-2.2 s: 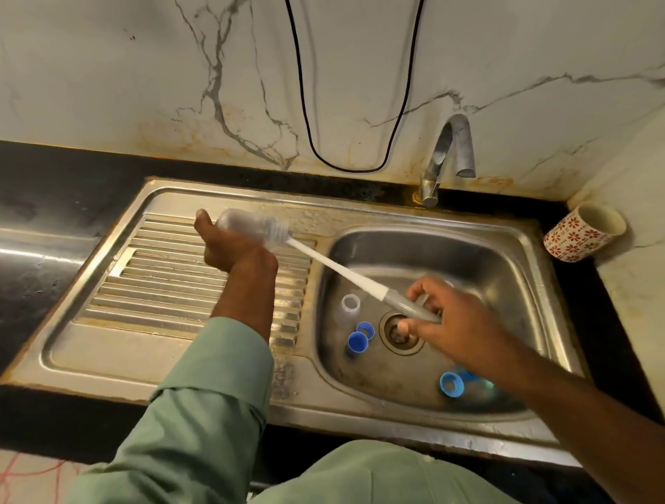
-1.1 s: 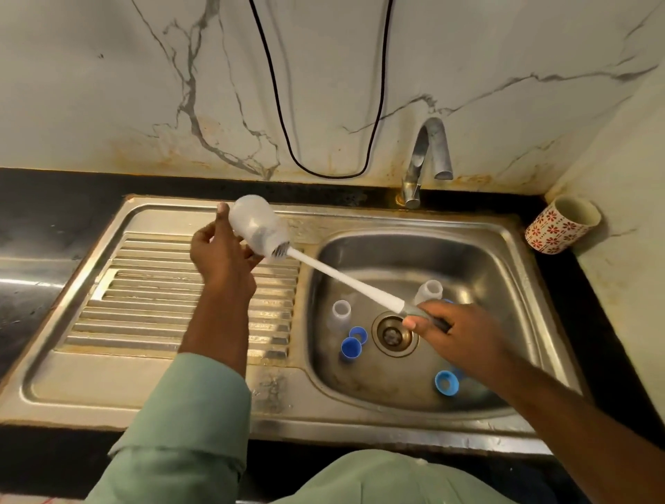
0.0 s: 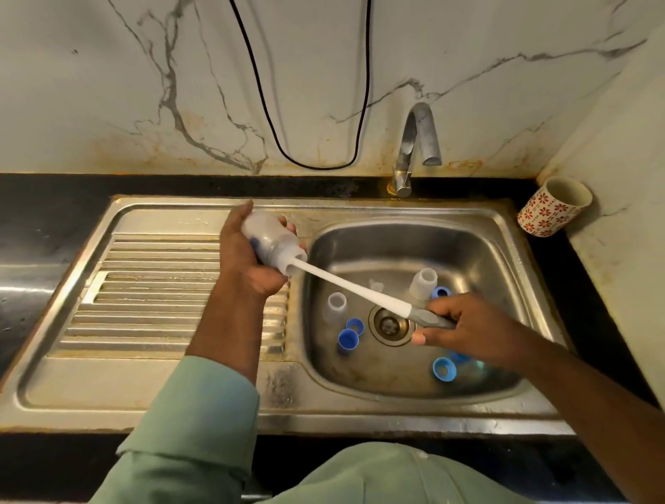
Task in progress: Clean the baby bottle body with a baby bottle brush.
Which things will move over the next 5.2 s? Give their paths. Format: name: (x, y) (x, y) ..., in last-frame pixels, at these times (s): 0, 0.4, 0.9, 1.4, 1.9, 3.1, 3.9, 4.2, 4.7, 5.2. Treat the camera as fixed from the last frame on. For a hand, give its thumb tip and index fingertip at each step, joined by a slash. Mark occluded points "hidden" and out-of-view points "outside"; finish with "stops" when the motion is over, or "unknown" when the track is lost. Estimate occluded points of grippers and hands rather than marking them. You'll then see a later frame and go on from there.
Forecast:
clear plastic baby bottle body with printed design: (272, 241) (256, 218) (250, 233) (263, 228) (258, 232) (266, 240) (252, 247) (254, 245) (239, 245) (237, 245)
white and grey bottle brush: (368, 294) (335, 284) (346, 272) (367, 268) (363, 267) (363, 297) (364, 295) (359, 298) (363, 304) (369, 298)
left hand: (261, 200)/(283, 219) (227, 181)/(228, 200) (219, 196)/(230, 215) (225, 190)/(230, 206) (216, 198)/(220, 211) (234, 197)/(248, 215) (223, 217)/(238, 230) (224, 218)/(243, 230) (210, 217)/(229, 229) (209, 221)/(226, 233)
right hand: (411, 337)/(434, 341) (366, 321)/(355, 296) (387, 292)/(386, 262) (410, 278)/(412, 289) (403, 282)/(399, 274) (405, 318)/(395, 320) (400, 335)/(401, 303) (395, 307)/(399, 333) (399, 311)/(402, 340) (403, 302)/(408, 322)

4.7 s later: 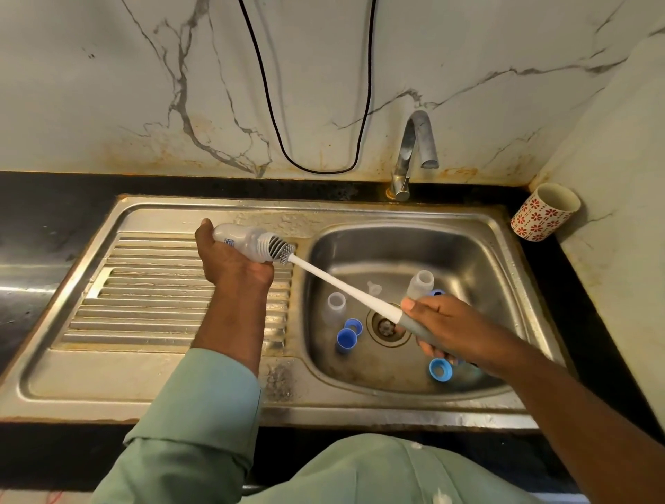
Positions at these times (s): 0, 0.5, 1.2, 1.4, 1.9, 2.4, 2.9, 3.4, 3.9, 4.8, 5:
clear plastic baby bottle body with printed design: (244, 241) (243, 241) (254, 244) (257, 241) (252, 242) (257, 244) (263, 233) (261, 237) (275, 228) (265, 233) (243, 230)
white and grey bottle brush: (364, 297) (370, 293) (377, 272) (374, 287) (363, 284) (359, 293) (368, 280) (376, 276) (378, 261) (382, 262) (386, 292)
left hand: (219, 213)/(235, 226) (218, 216)/(232, 230) (221, 210)/(225, 224) (228, 201)/(227, 215) (218, 206)/(217, 219) (228, 208)/(228, 219) (238, 197)/(237, 213) (234, 201)/(237, 218) (246, 189)/(247, 206) (233, 198)/(236, 214) (202, 192)/(207, 210)
right hand: (398, 304)/(401, 332) (402, 295)/(406, 315) (414, 284)/(419, 280) (409, 282)/(408, 298) (396, 292)/(391, 291) (389, 293)/(396, 318) (393, 307)/(401, 293) (410, 286)/(410, 288) (418, 271)/(418, 270) (420, 282)/(422, 266) (419, 300)/(422, 322)

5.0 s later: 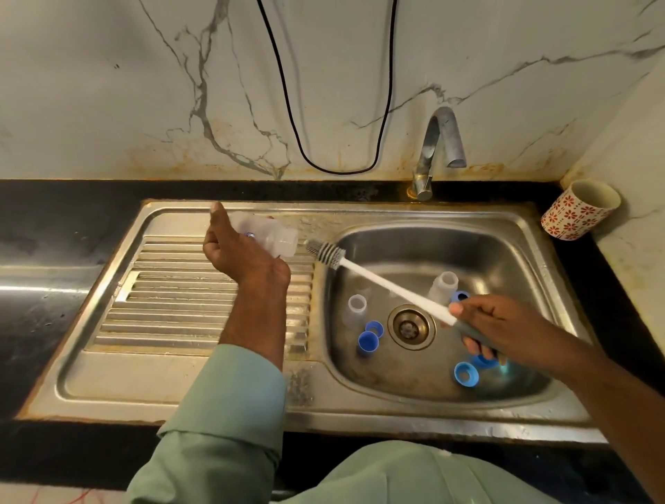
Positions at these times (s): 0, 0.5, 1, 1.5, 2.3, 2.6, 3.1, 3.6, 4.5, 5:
clear plastic baby bottle body with printed design: (265, 235) (271, 217) (301, 209) (310, 210) (307, 224) (347, 223) (334, 227) (336, 232) (348, 239) (353, 263)
white and grey bottle brush: (412, 297) (376, 280) (386, 266) (391, 271) (412, 286) (418, 261) (408, 266) (400, 271) (412, 262) (416, 280)
left hand: (224, 199)/(229, 216) (293, 198)/(228, 192) (320, 201)/(271, 178) (333, 213)/(281, 172) (286, 195)/(293, 211) (352, 219)/(333, 216) (337, 218)/(329, 199) (331, 195)/(327, 206) (351, 210)/(341, 186) (357, 230)/(361, 216)
right hand: (447, 307)/(451, 329) (395, 298)/(374, 268) (404, 275)/(383, 257) (407, 277)/(387, 265) (431, 310)/(416, 274) (428, 293)/(420, 251) (431, 300)/(417, 263) (419, 301)/(402, 277) (433, 274)/(407, 250) (441, 291)/(420, 271)

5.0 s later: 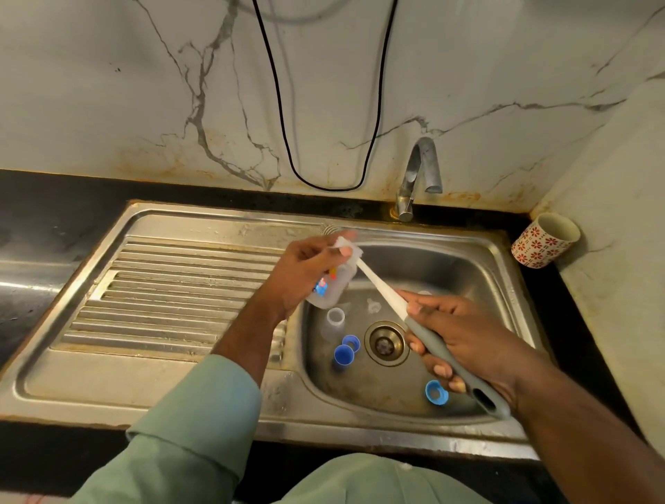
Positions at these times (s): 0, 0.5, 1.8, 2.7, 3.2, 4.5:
clear plastic baby bottle body with printed design: (332, 274) (295, 259) (293, 250) (303, 259) (325, 264) (268, 251)
white and grey bottle brush: (389, 293) (388, 301) (373, 298) (365, 291) (369, 285) (405, 301)
left hand: (338, 243)/(343, 230) (290, 224)/(299, 232) (308, 262)/(295, 194) (316, 272)/(296, 214) (346, 276)/(312, 200) (258, 226)/(274, 231)
right hand: (411, 304)/(393, 284) (416, 327)/(393, 297) (395, 315)/(374, 284) (388, 310)/(370, 291) (386, 305)/(372, 266) (433, 336)/(426, 326)

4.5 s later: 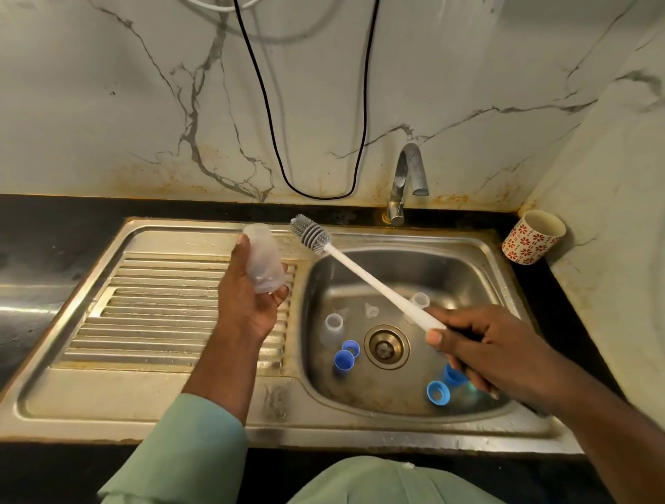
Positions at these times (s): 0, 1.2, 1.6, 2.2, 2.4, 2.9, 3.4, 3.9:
clear plastic baby bottle body with printed design: (264, 259) (294, 232) (276, 237) (304, 240) (304, 235) (331, 245) (329, 249) (290, 252)
white and grey bottle brush: (397, 299) (370, 288) (373, 313) (370, 299) (383, 311) (425, 322) (407, 303) (372, 323)
left hand: (253, 235)/(269, 240) (300, 221)/(291, 222) (286, 223)/(276, 226) (309, 229)/(300, 234) (315, 223)/(301, 228) (344, 234)/(320, 236) (344, 245)/(317, 244) (307, 252)/(287, 238)
right hand: (426, 331)/(418, 321) (388, 312)/(376, 320) (393, 335)/(386, 341) (386, 319)/(381, 332) (402, 333)/(395, 345) (442, 342)/(431, 351) (423, 320)/(419, 338) (385, 344)/(374, 363)

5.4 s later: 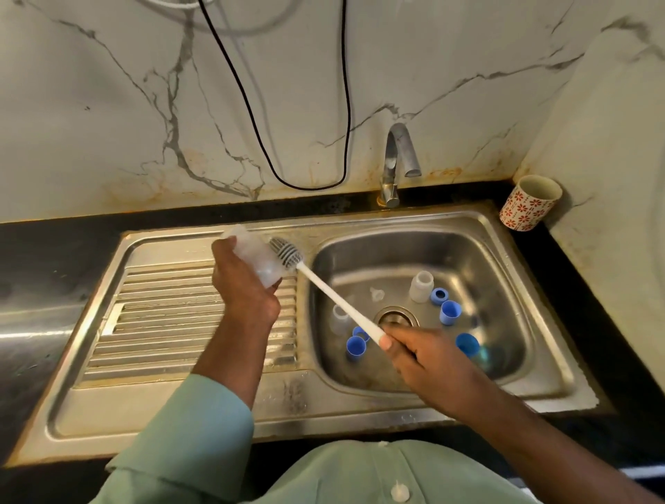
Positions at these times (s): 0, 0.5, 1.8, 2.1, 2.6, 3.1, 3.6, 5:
clear plastic baby bottle body with printed design: (256, 256) (284, 254) (268, 237) (285, 236) (299, 228) (297, 237) (286, 231) (284, 228)
white and grey bottle brush: (356, 316) (339, 283) (358, 303) (371, 300) (370, 282) (373, 299) (370, 295) (364, 288)
left hand: (240, 238)/(245, 244) (258, 229)/(268, 237) (264, 213)/(263, 224) (296, 227)/(282, 220) (316, 224)/(300, 225) (310, 225)/(298, 228) (292, 220)/(290, 219) (293, 225)/(289, 217)
right hand: (376, 333)/(381, 360) (358, 303)/(361, 327) (378, 320)/(374, 344) (391, 320)/(385, 339) (390, 304)/(387, 325) (393, 321)/(386, 339) (390, 317)/(389, 334) (385, 311)/(378, 328)

